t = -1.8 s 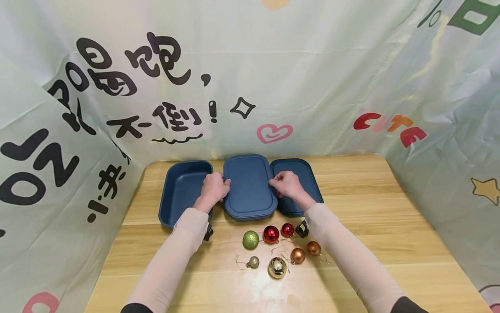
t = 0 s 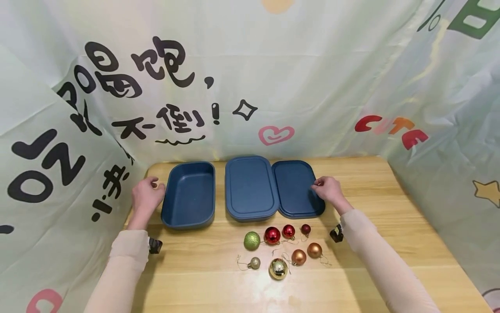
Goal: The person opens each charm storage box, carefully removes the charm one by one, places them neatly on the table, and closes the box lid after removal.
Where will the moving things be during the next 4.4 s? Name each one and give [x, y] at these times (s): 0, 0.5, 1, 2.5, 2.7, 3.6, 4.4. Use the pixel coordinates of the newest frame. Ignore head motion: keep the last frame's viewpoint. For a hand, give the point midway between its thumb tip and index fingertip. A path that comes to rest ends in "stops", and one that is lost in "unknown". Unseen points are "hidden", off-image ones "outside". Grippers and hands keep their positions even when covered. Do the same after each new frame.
blue box lid: [298, 189] [298, 189] [298, 189] [298, 184] [296, 182] [292, 181] [288, 180]
left hand: [161, 182] [159, 191] [163, 196] [168, 195] stops
right hand: [318, 186] [317, 191] [322, 189] [323, 179] [321, 175] [311, 168] [301, 163]

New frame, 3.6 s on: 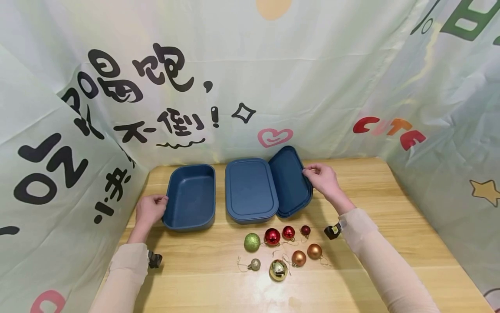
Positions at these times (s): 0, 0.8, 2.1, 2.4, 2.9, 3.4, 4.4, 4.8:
blue box lid: [291, 182] [286, 181] [281, 167] [276, 165] [260, 168] [240, 172] [215, 188] [213, 188]
left hand: [169, 198] [169, 198] [169, 198] [169, 198] [167, 197] [185, 172] [214, 154] [209, 158]
right hand: [309, 170] [299, 164] [292, 151] [288, 149] [269, 151] [247, 157] [215, 172] [213, 173]

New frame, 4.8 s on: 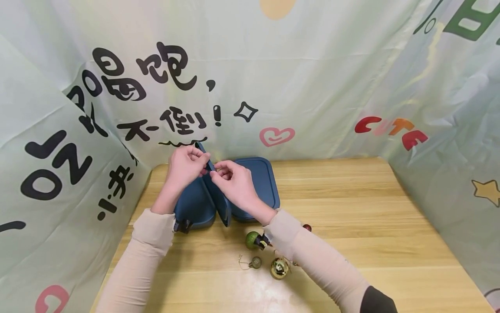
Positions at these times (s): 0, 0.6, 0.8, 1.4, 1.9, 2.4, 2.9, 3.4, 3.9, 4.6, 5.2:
blue box lid: [215, 186] [212, 181] [211, 173] [212, 177] [204, 176] [189, 182] [188, 188] [191, 192] stops
left hand: [211, 156] [211, 155] [212, 154] [210, 151] [197, 154] [169, 165] [166, 180] [171, 186] stops
right hand: [215, 171] [215, 168] [221, 171] [217, 190] [217, 191] [217, 191] [216, 193] [216, 193] [217, 195] [216, 204] [216, 204]

